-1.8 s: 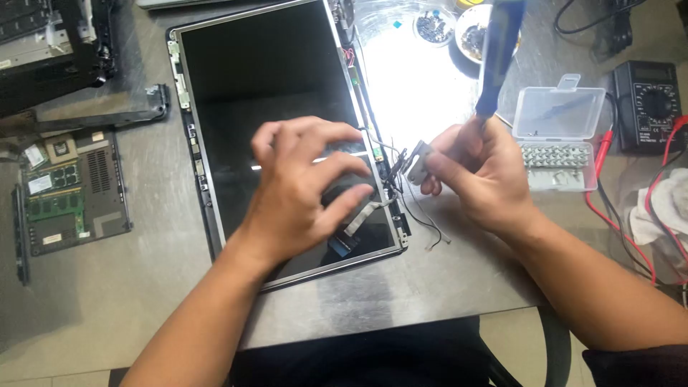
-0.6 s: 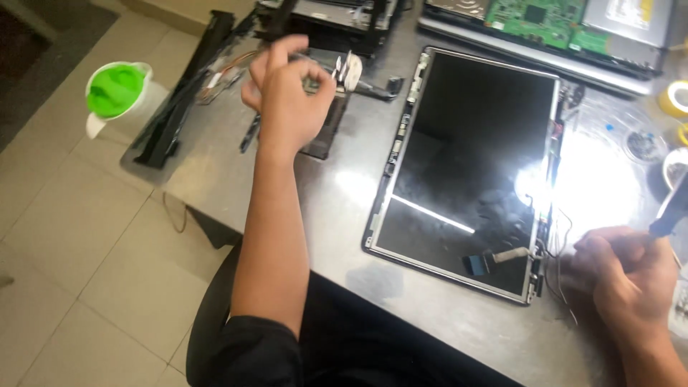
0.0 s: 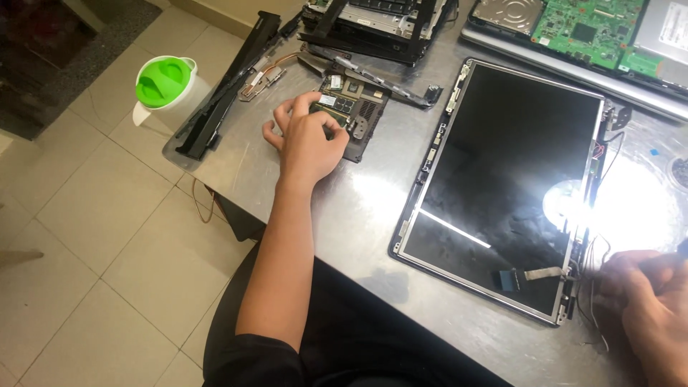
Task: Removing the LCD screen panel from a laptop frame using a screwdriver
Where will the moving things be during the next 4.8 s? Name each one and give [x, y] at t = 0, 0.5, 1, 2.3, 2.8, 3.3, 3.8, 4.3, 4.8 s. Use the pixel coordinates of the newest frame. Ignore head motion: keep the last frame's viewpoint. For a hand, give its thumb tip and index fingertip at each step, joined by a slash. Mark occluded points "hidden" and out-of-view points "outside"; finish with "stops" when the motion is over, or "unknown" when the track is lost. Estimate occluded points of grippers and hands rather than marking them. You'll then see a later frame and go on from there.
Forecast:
blue-handled screwdriver: outside outside outside [635, 255] [658, 298] outside outside outside outside
laptop LCD screen assembly: [505, 188] [505, 188] [502, 184] [488, 236] [480, 265] [480, 258] [485, 253] [491, 242] [493, 250]
left hand: [340, 135]/[337, 148] [406, 127]/[403, 112] [478, 146]/[482, 118] [466, 138]/[468, 118] [477, 161]/[490, 143] [582, 185]/[600, 179] [581, 197]/[602, 185] [586, 195]/[603, 182] [590, 193]/[612, 178]
right hand: [610, 260]/[602, 277] [616, 257]/[626, 267] [642, 247]/[643, 247] [566, 309]/[601, 306] [574, 349]/[598, 346] outside outside/[687, 164] outside/[665, 161] [670, 153]/[684, 136]

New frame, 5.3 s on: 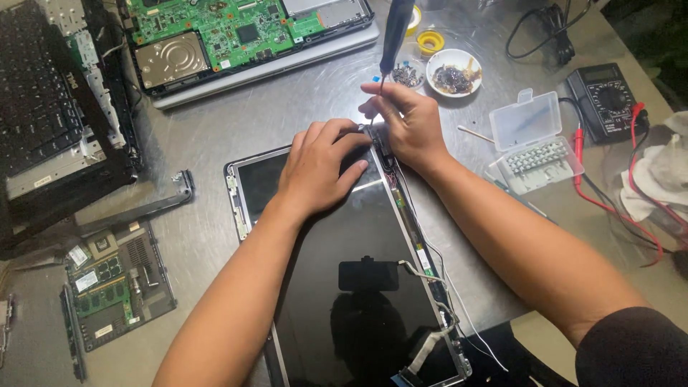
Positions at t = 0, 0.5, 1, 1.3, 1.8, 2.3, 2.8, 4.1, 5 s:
blue-handled screwdriver: [392, 43] [445, 56] [407, 51] [407, 51] [373, 55] [379, 50] [391, 38] [431, 37] [446, 20]
left hand: [362, 167]/[366, 144] [365, 165]/[373, 148] [370, 164]/[370, 146] [369, 167]/[370, 146] [367, 166]/[369, 147] [368, 167]/[370, 145] [368, 165]/[370, 143] [354, 144]/[353, 128] [342, 138]/[336, 139]
right hand: [371, 100]/[359, 90] [393, 81]/[383, 91] [379, 94]/[376, 112] [378, 94]/[371, 108] [363, 104]/[372, 106] [368, 98]/[356, 93] [377, 90]/[372, 73] [375, 92]/[384, 86] [396, 79]/[400, 75]

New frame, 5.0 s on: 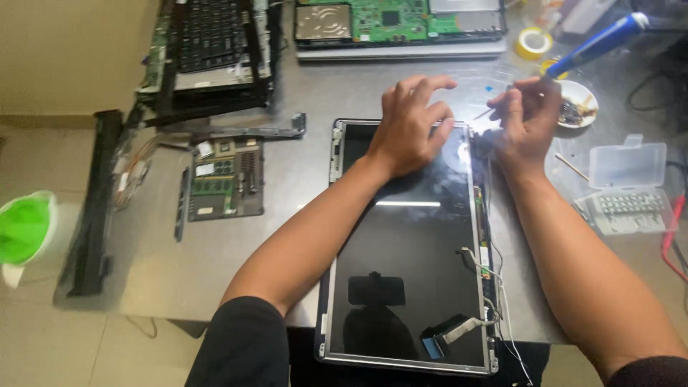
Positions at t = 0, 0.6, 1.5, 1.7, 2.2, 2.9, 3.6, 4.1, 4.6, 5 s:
blue-handled screwdriver: [585, 52] [540, 76] [536, 56] [536, 56] [534, 56] [498, 82] [494, 107] stops
laptop LCD screen assembly: [406, 245] [406, 245] [406, 245] [406, 245] [406, 245] [415, 245] [406, 232] [412, 227] [408, 234] [408, 237]
left hand: [451, 124]/[444, 124] [224, 192]/[223, 196] [532, 195]/[525, 192] [610, 190]/[610, 185] [604, 164]/[607, 167] [401, 133]/[410, 120] [400, 138]/[400, 123] [402, 135]/[401, 120] [401, 138]/[401, 117] [408, 146]/[411, 126]
right hand: [516, 90]/[521, 88] [519, 96]/[519, 90] [510, 102]/[511, 103] [531, 107]/[527, 125] [514, 97]/[516, 109] [505, 125]/[510, 113] [532, 152]/[538, 138] unknown

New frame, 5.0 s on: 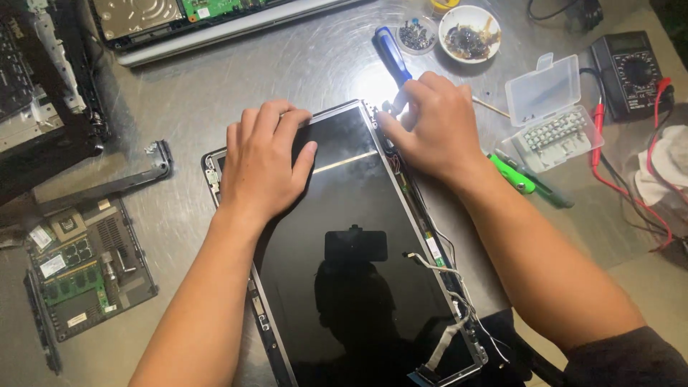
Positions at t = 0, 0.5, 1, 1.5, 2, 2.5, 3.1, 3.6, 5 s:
metal laptop hinge: [387, 112] [384, 114] [387, 108] [362, 121] [351, 142] [345, 160] [345, 151] [345, 159] [81, 233]
left hand: [308, 149]/[302, 122] [313, 148]/[308, 124] [313, 149]/[307, 124] [318, 141]/[318, 128] [331, 156]/[324, 150] [326, 150]/[323, 147] [329, 156]/[320, 144] [333, 157]/[332, 151] [65, 248]/[75, 265]
right hand: [380, 115]/[403, 115] [382, 112]/[401, 120] [392, 107]/[406, 113] [379, 113]/[387, 121] [366, 134]/[367, 128] [359, 149]/[359, 154] [358, 145]/[360, 143] [354, 157]/[355, 151] [386, 137]/[396, 102]

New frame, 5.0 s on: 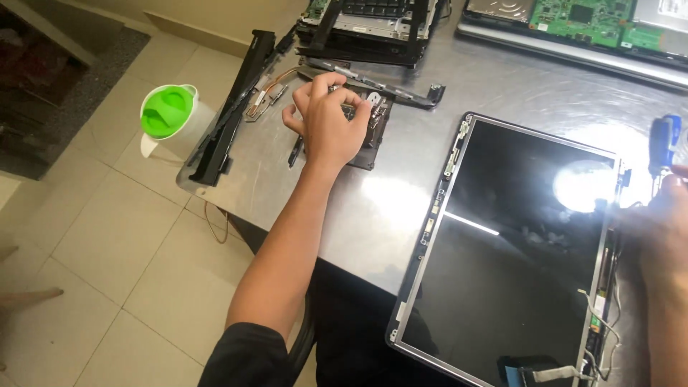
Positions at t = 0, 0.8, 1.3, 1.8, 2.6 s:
left hand: [365, 107]/[362, 120] [363, 108]/[362, 123] [368, 99]/[364, 94] [466, 123]/[474, 108] [463, 132]/[489, 111]
right hand: [604, 201]/[639, 182] [654, 171]/[655, 168] [653, 172]/[653, 168] [671, 167]/[676, 160] [622, 176]/[630, 155]

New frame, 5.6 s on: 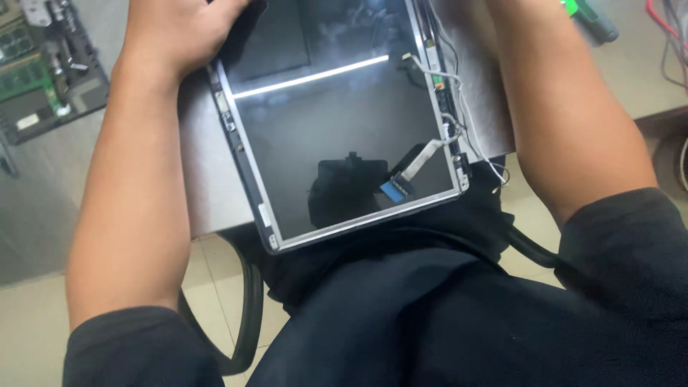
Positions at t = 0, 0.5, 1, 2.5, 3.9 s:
laptop LCD screen assembly: hidden hidden [322, 83] [323, 78] [331, 60]

